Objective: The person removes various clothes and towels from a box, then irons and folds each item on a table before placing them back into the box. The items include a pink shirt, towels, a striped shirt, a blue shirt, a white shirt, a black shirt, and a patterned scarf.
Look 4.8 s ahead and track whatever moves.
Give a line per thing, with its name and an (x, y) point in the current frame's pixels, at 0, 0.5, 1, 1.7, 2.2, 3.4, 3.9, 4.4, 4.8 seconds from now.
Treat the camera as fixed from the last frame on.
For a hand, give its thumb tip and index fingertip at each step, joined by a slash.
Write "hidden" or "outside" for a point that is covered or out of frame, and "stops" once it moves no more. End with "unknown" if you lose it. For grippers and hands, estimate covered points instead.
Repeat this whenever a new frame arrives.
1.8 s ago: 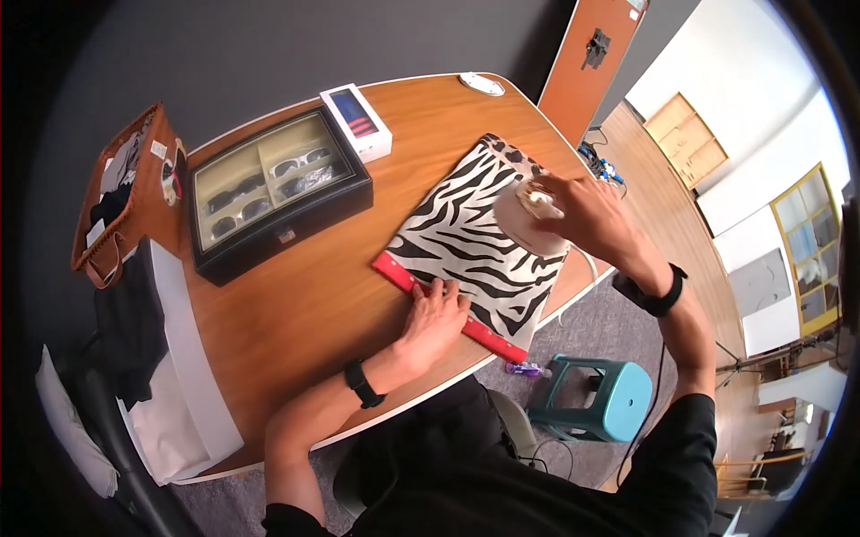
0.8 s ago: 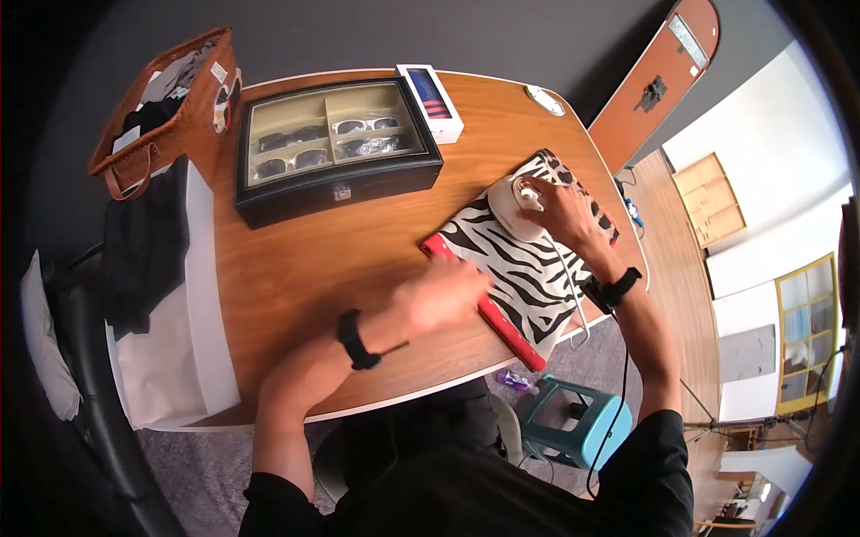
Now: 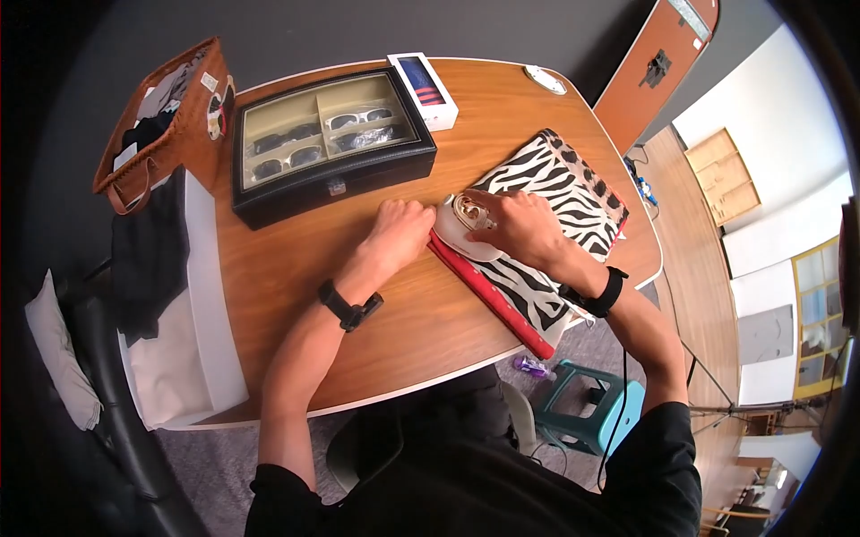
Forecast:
zebra-print scarf with red border: (533, 231) (535, 236) (530, 242) (526, 237) (528, 238) (522, 238) (536, 231) (541, 235) (557, 238)
small white handheld iron: (470, 224) (467, 225) (495, 198) (542, 162) (494, 189) (580, 220) (533, 294) (578, 329) (650, 246)
left hand: (426, 237)/(420, 224) (410, 232)/(409, 230) (462, 269)/(455, 255) (458, 276)/(460, 247) (467, 307)/(479, 277) (472, 325)/(486, 301) (472, 320)/(484, 300) (478, 318)/(491, 297) (455, 268)/(492, 252)
right hand: (473, 237)/(471, 192) (472, 239)/(471, 193) (498, 204)/(504, 173) (541, 170)/(545, 141) (497, 195)/(502, 163) (580, 226)/(585, 199) (548, 314)/(544, 269) (596, 344)/(592, 302) (648, 249)/(657, 237)

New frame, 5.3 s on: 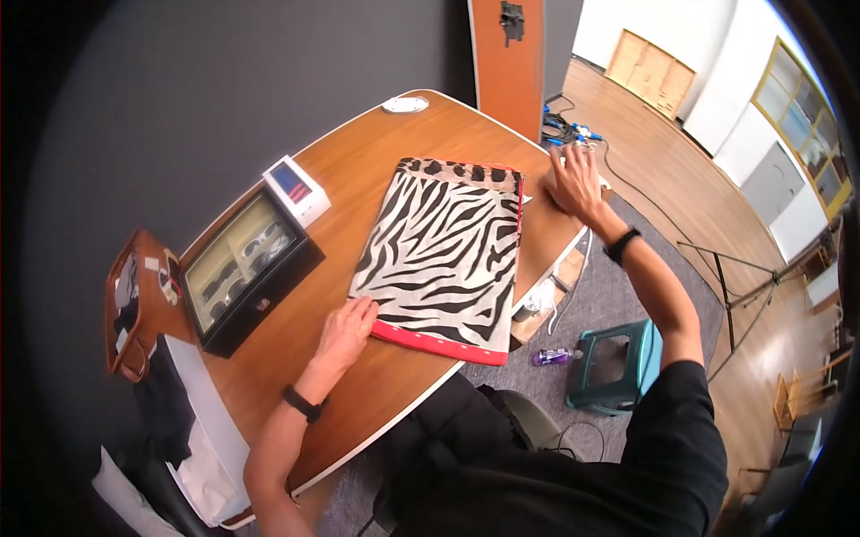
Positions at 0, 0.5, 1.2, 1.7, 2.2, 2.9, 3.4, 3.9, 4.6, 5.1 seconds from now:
zebra-print scarf with red border: (446, 255) (429, 289) (434, 333) (424, 299) stops
left hand: (363, 321)/(373, 306) (369, 359)/(391, 335) (372, 395)/(387, 374) (366, 328)/(363, 300) (360, 308)/(345, 291) (365, 348)/(346, 313) (364, 337)/(351, 315) (383, 311)/(372, 274) (403, 303)/(382, 261) (413, 334)/(399, 291)
right hand: (547, 192)/(554, 163) (514, 326)/(491, 315) (507, 337)/(497, 336) (485, 249)/(478, 262) (487, 236)/(484, 247) (480, 241)/(494, 217) (437, 363)/(427, 321) (417, 350)/(413, 313) (447, 316)/(450, 279) (462, 274)/(469, 234)

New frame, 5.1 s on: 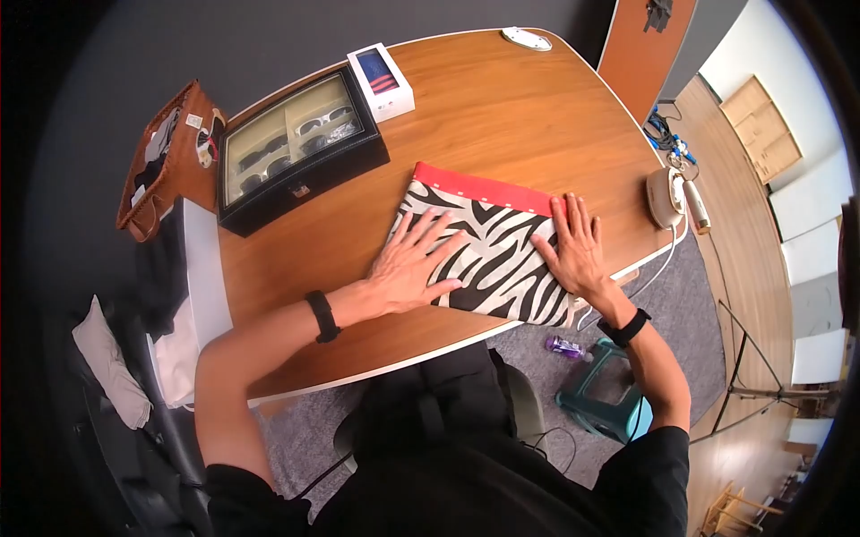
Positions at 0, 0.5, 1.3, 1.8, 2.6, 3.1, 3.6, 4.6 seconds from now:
zebra-print scarf with red border: (489, 244) (482, 248) (486, 245) (509, 258) (490, 284) (492, 298) (497, 251) (504, 250)
left hand: (456, 283)/(460, 230) (461, 221)/(452, 171) (495, 327)/(516, 298) (464, 302)/(492, 281) (424, 336)/(467, 320) (422, 326)/(454, 317) (453, 239)/(457, 250) (479, 264)/(485, 238)
right hand: (533, 239)/(557, 199) (502, 258)/(520, 207) (554, 224)/(562, 202) (558, 322)/(556, 313) (533, 329)/(515, 317) (540, 357)/(519, 322) (546, 250)/(544, 277) (517, 272)/(520, 255)

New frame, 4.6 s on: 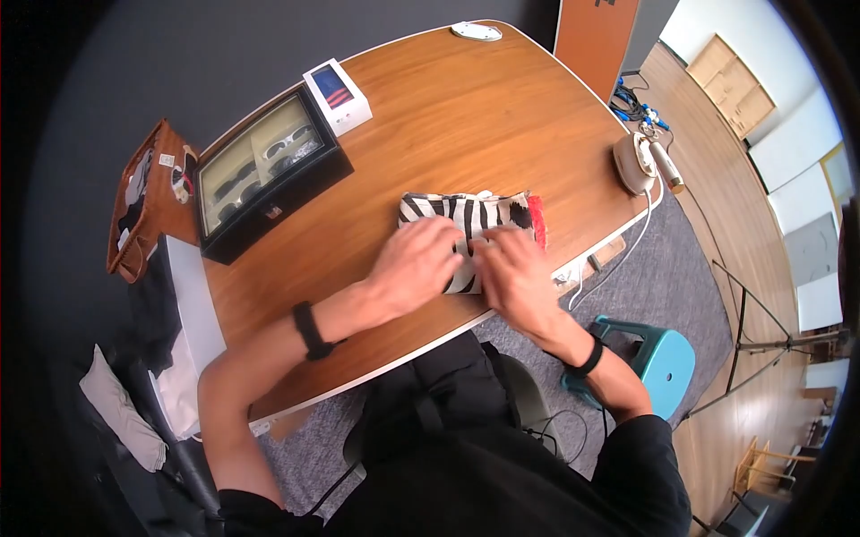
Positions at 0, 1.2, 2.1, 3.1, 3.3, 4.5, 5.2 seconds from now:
zebra-print scarf with red border: (470, 239) (466, 238) (465, 232) (288, 410) (171, 414) (172, 368) (181, 364)
left hand: (449, 256)/(450, 230) (460, 242)/(458, 194) (465, 291)/(468, 228) (264, 399)/(284, 377) (143, 418)/(144, 390) (171, 394)/(151, 375) (197, 345)/(171, 314)
right hand: (486, 258)/(486, 240) (487, 233)/(505, 196) (475, 260)/(490, 215) (398, 318)/(392, 260) (390, 283)/(389, 249) (396, 281)/(393, 270) (394, 285)/(391, 275)

